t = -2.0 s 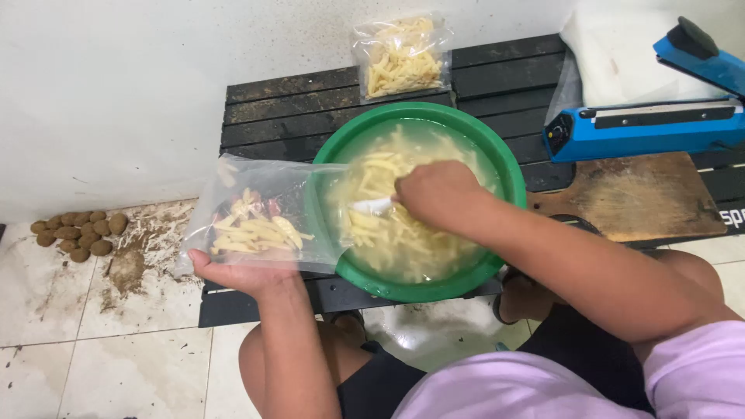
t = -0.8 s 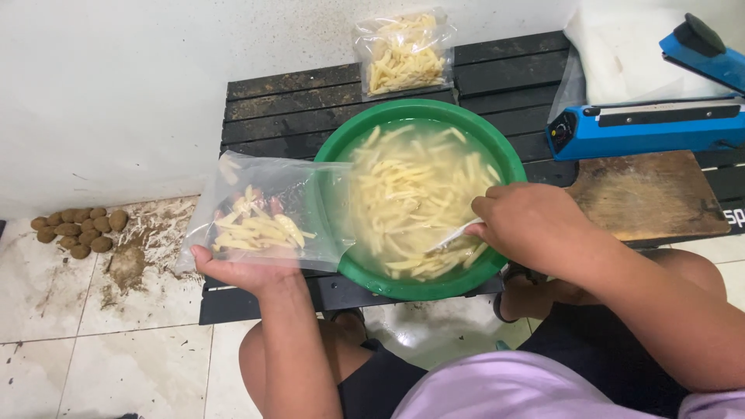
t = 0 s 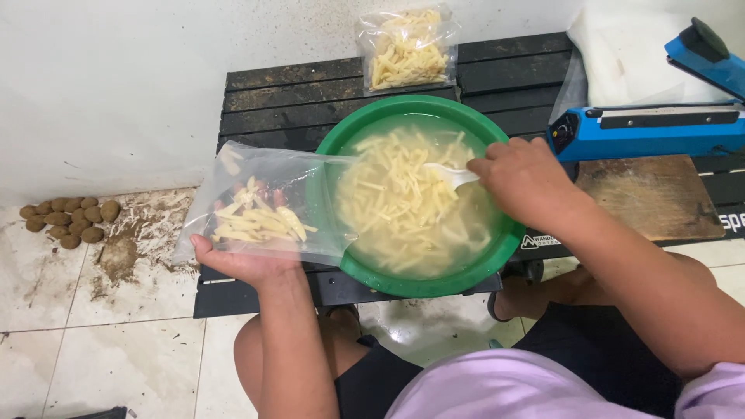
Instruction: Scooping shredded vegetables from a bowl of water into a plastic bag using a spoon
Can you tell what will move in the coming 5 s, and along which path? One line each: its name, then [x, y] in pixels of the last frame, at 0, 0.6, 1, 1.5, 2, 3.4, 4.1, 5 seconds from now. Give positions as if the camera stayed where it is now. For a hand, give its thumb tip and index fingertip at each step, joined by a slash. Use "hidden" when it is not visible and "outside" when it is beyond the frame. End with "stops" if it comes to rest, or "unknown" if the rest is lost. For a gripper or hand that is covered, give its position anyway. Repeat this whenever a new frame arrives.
white plastic spoon: [454, 177] [426, 219] [429, 208] [432, 209] [410, 242] [410, 264] [412, 265] [425, 259]
right hand: [485, 181]/[478, 172] [446, 222]/[440, 214] [456, 209]/[447, 198] [464, 214]/[457, 199] [436, 248]/[427, 232] [459, 288]/[437, 265] [452, 287]/[437, 265] [461, 277]/[447, 256]

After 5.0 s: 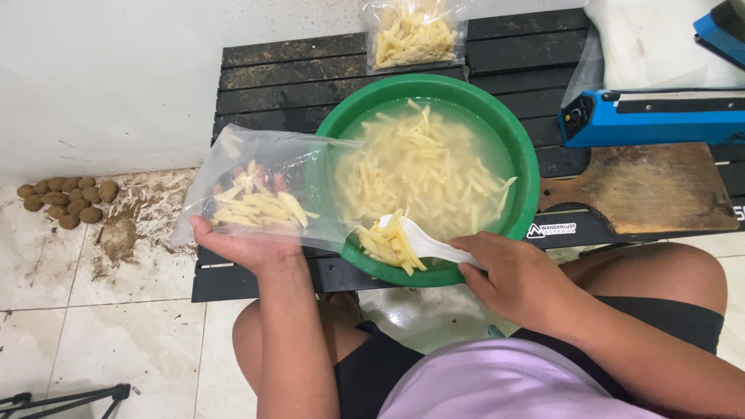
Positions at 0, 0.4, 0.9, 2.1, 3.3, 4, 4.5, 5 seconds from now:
white plastic spoon: [428, 247] [428, 245] [430, 239] [463, 200] [495, 155] [493, 157] [499, 152] [503, 149]
right hand: [466, 265]/[451, 244] [468, 260]/[452, 243] [472, 253]/[456, 235] [503, 218]/[491, 199] [528, 189]/[529, 162] [525, 190]/[526, 163] [530, 187]/[533, 160] [533, 185]/[537, 159]

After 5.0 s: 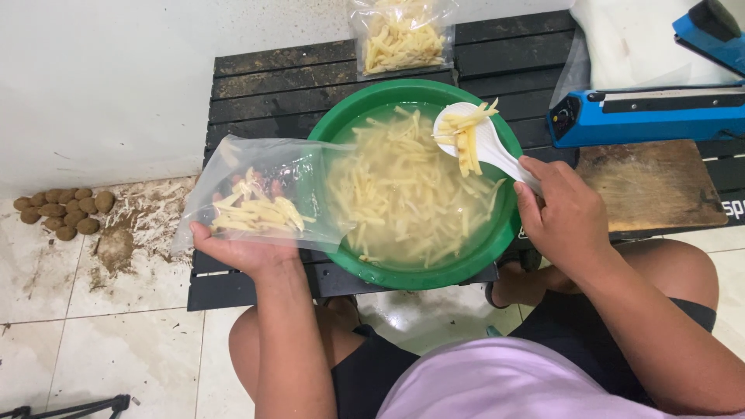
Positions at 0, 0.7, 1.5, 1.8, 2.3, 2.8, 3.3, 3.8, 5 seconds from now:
white plastic spoon: [491, 151] [489, 154] [404, 190] [335, 189] [293, 183] [289, 160] [304, 171] [310, 157] [500, 157]
left hand: [194, 224]/[220, 197] [191, 225]/[218, 196] [180, 225]/[214, 192] [174, 230]/[210, 190] [177, 238]/[214, 185] [187, 237]/[217, 177] [183, 239]/[216, 177] [186, 237]/[224, 177] [184, 239]/[208, 185]
right hand: [522, 186]/[525, 160] [519, 187]/[522, 160] [445, 204]/[431, 185] [373, 197]/[362, 182] [332, 192]/[343, 186] [344, 167]/[349, 169] [370, 179]/[353, 178] [384, 159]/[369, 164] [539, 176]/[540, 158]

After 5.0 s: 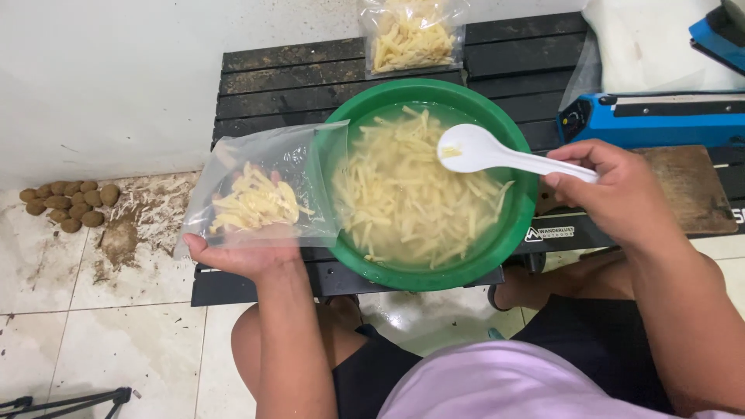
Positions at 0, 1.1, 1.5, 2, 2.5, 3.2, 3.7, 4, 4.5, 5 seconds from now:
white plastic spoon: [509, 158] [498, 203] [488, 219] [486, 233] [490, 236] [493, 231] [494, 224] [473, 246] [458, 271] [458, 273]
left hand: [189, 234]/[214, 180] [191, 233]/[217, 181] [191, 230]/[217, 182] [193, 229]/[220, 186] [197, 226]/[221, 179] [199, 225]/[226, 185] [203, 222]/[230, 186] [201, 223]/[226, 183] [187, 224]/[216, 191] [192, 223]/[221, 189]
right hand: [548, 178]/[549, 161] [541, 189]/[532, 194] [537, 201]/[527, 205] [535, 214]/[523, 221] [540, 223]/[532, 227] [551, 223]/[549, 231] [555, 222]/[550, 226] [529, 244]/[519, 246] [508, 282]/[494, 275] [511, 284]/[496, 277]

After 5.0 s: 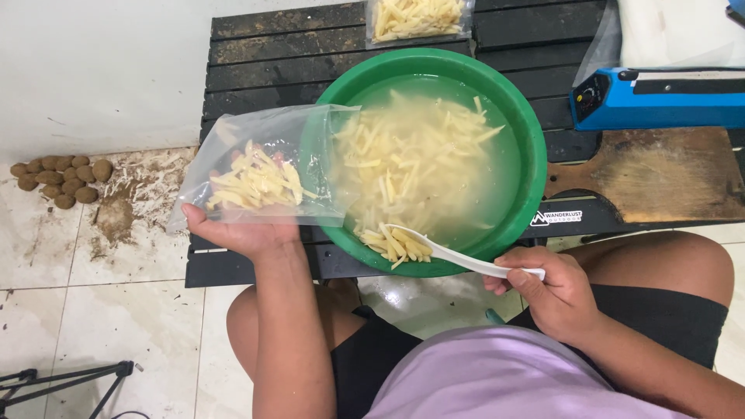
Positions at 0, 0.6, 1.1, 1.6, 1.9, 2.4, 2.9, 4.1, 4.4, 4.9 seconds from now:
white plastic spoon: [459, 258] [457, 260] [458, 260] [458, 259] [458, 258] [457, 258] [458, 256] [518, 175] [514, 170] [507, 169]
left hand: [178, 204]/[211, 167] [179, 204]/[211, 168] [178, 203]/[211, 170] [178, 203]/[211, 171] [176, 205]/[208, 173] [175, 204]/[209, 173] [176, 205]/[210, 171] [192, 203]/[218, 164] stops
right hand: [514, 272]/[499, 263] [514, 273]/[497, 267] [514, 273]/[496, 267] [515, 272]/[498, 266] [515, 272]/[498, 266] [515, 272]/[497, 266] [513, 269]/[496, 260] [577, 190]/[572, 193] [568, 190]/[555, 190] [561, 196]/[546, 218]

